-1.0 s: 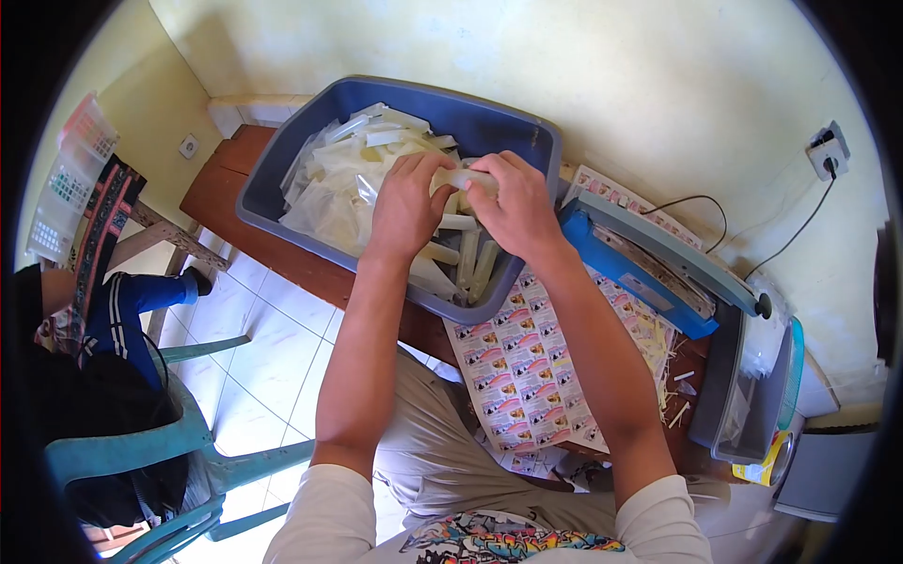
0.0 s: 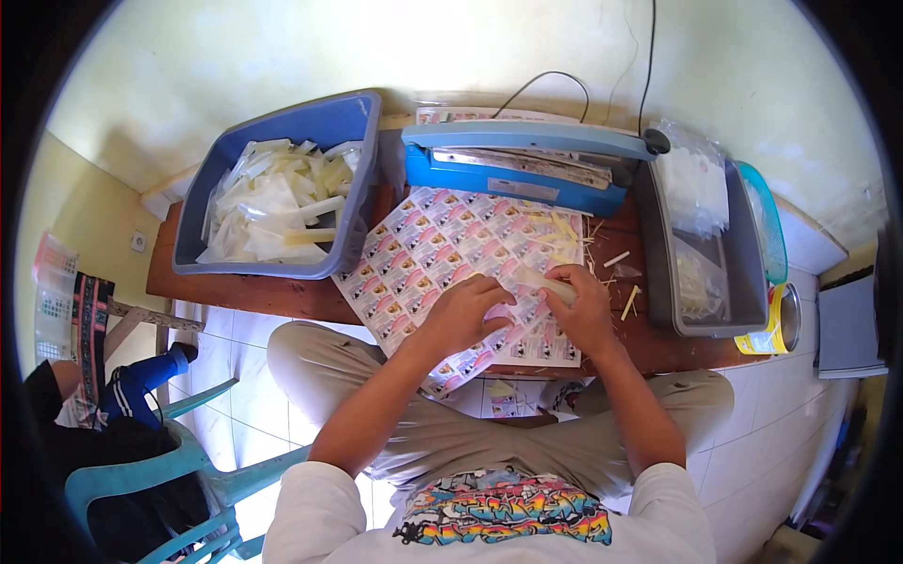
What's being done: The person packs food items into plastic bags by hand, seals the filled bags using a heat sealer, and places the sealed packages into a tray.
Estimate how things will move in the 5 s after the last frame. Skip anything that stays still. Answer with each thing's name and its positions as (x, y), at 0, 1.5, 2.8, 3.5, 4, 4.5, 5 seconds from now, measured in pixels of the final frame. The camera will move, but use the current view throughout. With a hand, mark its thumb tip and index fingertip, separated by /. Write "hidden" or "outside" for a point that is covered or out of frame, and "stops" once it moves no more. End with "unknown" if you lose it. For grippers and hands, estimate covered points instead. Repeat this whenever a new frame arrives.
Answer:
clear plastic packet with pale yellow food stick: (546, 285) (537, 293) (534, 251) stops
left hand: (506, 326)/(510, 304) (519, 307)/(518, 299) (524, 304)/(516, 288) (405, 229)/(397, 218) (279, 182)/(285, 168) (289, 211)/(293, 205) (292, 216)/(298, 208)
right hand: (545, 293)/(552, 278) (534, 309)/(545, 292) (547, 300)/(550, 260) (468, 267)/(468, 234) (305, 177)/(301, 166) (329, 217)/(319, 200) (328, 217)/(326, 204)

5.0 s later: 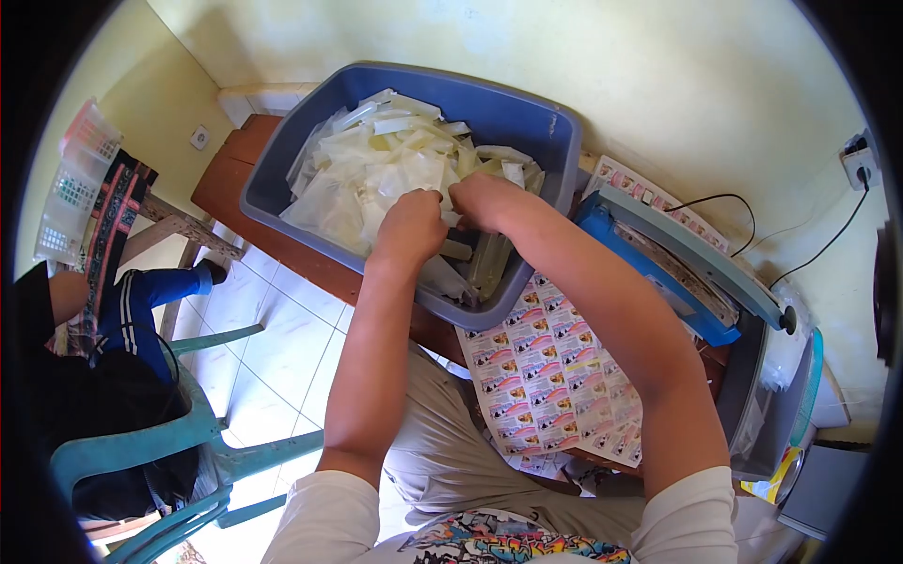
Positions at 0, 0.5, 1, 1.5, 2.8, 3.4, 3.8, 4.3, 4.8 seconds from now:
clear plastic packet with whitish food stick: (449, 216) (441, 196) (453, 160) (629, 309) (666, 421) (656, 402) (662, 392) (665, 373) (673, 384)
left hand: (429, 213)/(435, 203) (415, 180)/(421, 172) (432, 176)/(441, 154) (579, 305)/(622, 298) (643, 411)/(651, 401) (634, 405)/(641, 392) (644, 389)/(651, 370) (636, 385)/(652, 364) (648, 383)/(666, 365)
right hand: (465, 228)/(464, 209) (455, 209)/(454, 185) (446, 180)/(449, 131) (608, 305)/(641, 289) (654, 432)/(672, 426) (641, 414)/(655, 403) (643, 425)/(666, 397) (647, 403)/(667, 388) (656, 416)/(678, 394)

